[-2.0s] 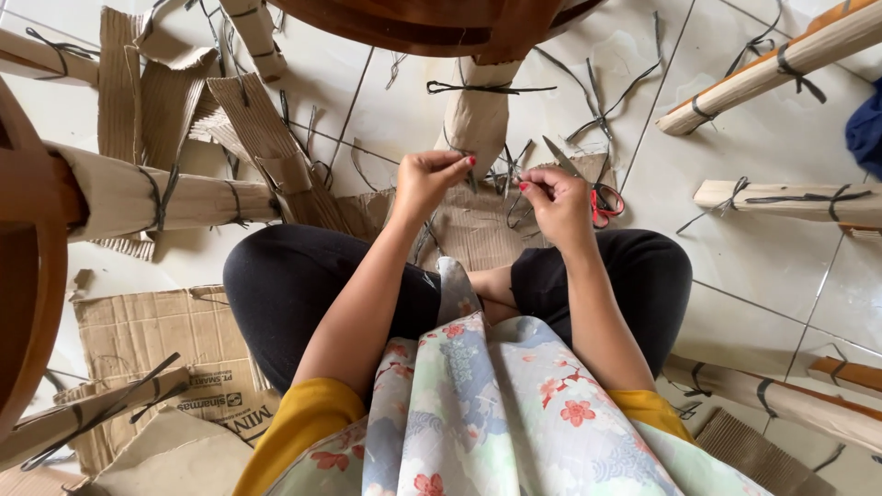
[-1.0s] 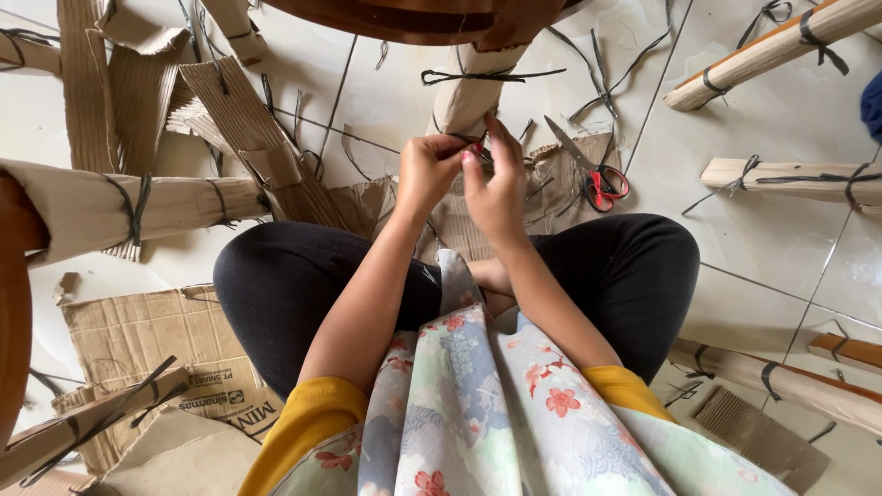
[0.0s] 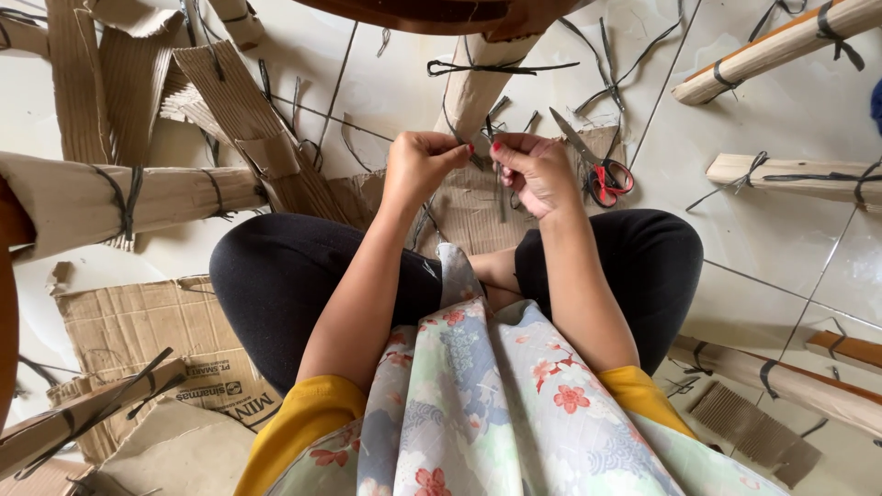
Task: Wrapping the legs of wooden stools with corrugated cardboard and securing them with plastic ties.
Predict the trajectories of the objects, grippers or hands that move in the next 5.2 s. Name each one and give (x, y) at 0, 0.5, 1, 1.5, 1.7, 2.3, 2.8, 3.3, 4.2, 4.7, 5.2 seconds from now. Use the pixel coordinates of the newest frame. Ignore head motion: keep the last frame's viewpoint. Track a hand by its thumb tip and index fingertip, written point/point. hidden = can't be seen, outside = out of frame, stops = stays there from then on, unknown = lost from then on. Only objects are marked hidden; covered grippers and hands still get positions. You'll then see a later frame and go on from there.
dark plastic tie: (485, 146) (464, 156) (456, 149) (463, 137) (466, 135) (473, 139) (471, 138) (456, 143) (467, 119) stops
left hand: (470, 155)/(466, 151) (468, 171)/(466, 164) (448, 137)/(451, 138) (454, 138)/(457, 146) (458, 136)/(461, 146) (461, 139)/(460, 137) (452, 142)/(460, 136) (434, 136)/(445, 145) (415, 85)/(423, 91) (447, 115)/(447, 107) (450, 124)/(448, 119)
right hand: (489, 146)/(494, 138) (462, 145)/(473, 146) (458, 150)/(469, 145) (472, 136)/(472, 141) (471, 132)/(479, 140) (472, 136)/(493, 147) (466, 143)/(485, 149) (451, 157)/(460, 154) (505, 146)/(494, 154) (503, 156)/(493, 154) (479, 159)/(474, 166)

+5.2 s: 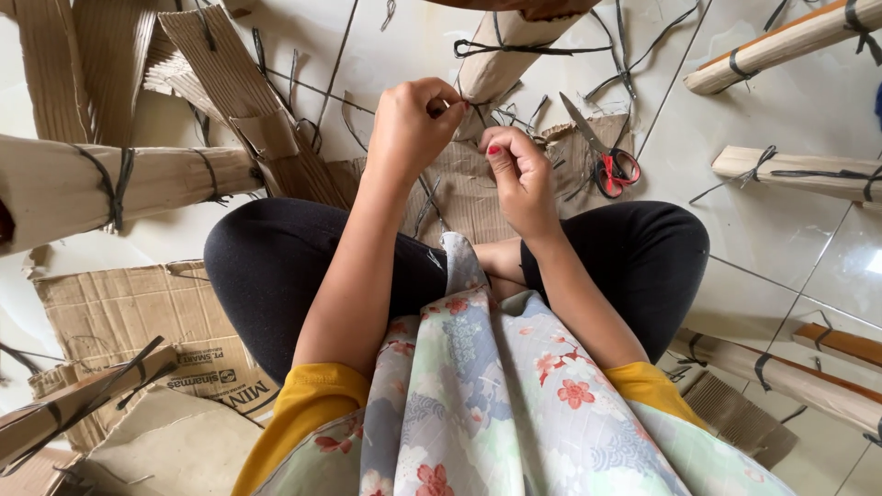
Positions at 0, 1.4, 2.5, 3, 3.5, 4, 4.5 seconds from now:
left hand: (457, 110)/(455, 105) (466, 112)/(462, 113) (462, 120)/(456, 123) (462, 125)/(461, 114) stops
right hand: (488, 149)/(482, 157) (469, 127)/(468, 118) (476, 118)/(473, 116) (479, 126)/(475, 120) (471, 131)/(476, 119) (469, 150)/(470, 136) (470, 161)/(468, 155)

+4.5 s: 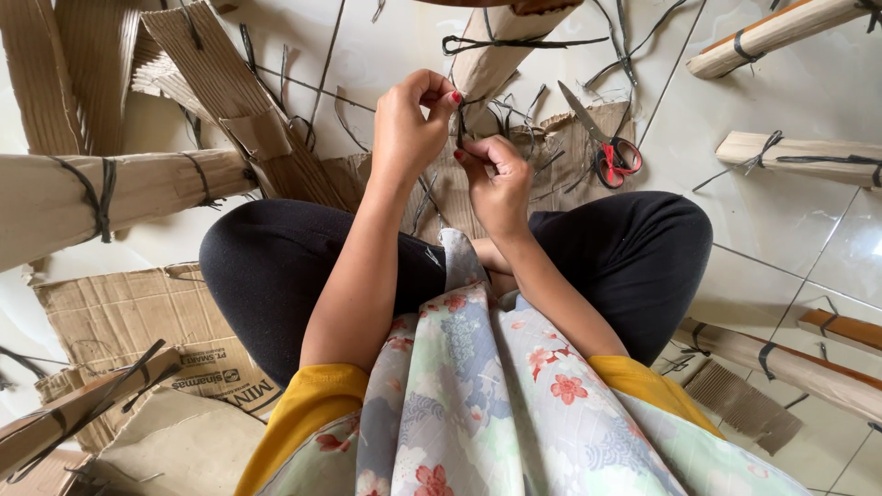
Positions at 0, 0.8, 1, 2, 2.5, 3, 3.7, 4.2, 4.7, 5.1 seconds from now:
dark plastic tie: hidden hidden hidden hidden (537, 129) (544, 119) (535, 134) (600, 59) (532, 81) (482, 96)
left hand: (451, 103)/(451, 102) (470, 116)/(457, 100) (459, 113)/(437, 84) (471, 191)/(461, 171) (530, 171)/(544, 132) (532, 125)/(540, 126) (521, 149)/(521, 136) (443, 141)/(406, 126) (439, 57)/(449, 37) (419, 117)/(425, 115)
right hand: (461, 156)/(458, 150) (473, 159)/(468, 158) (475, 161)/(468, 161) (538, 181)/(540, 186) (542, 150)/(541, 143) (545, 130)/(539, 125) (548, 120)/(541, 135) (619, 56)/(600, 64) (512, 22)/outside (497, 84)/(492, 92)

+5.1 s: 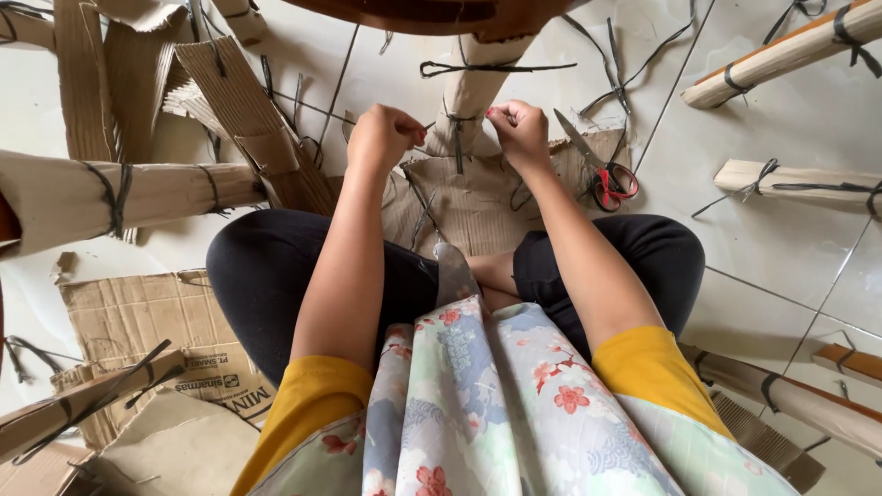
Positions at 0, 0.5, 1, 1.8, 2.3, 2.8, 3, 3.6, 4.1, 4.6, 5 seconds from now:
dark plastic tie: (475, 120) (477, 153) (473, 175) (458, 175) (473, 170) (471, 161) (469, 161) (458, 172) (460, 161) (463, 146) (473, 139)
left hand: (416, 139)/(421, 137) (458, 158)/(453, 157) (474, 151)/(465, 158) (468, 164)/(463, 167) (469, 173)/(467, 178) (467, 170)/(466, 182) (465, 167)/(461, 181) (449, 145)/(453, 160) (425, 140)/(439, 141) (417, 129)/(424, 134) (452, 146)/(453, 152)
right hand: (490, 108)/(486, 116) (493, 163)/(484, 161) (487, 202)/(479, 187) (465, 158)/(471, 156) (473, 159)/(471, 153) (472, 159)/(473, 166) (473, 162)/(482, 173) (457, 186)/(468, 193) (480, 185)/(477, 177) (489, 154)/(488, 170) (489, 134)/(488, 139)

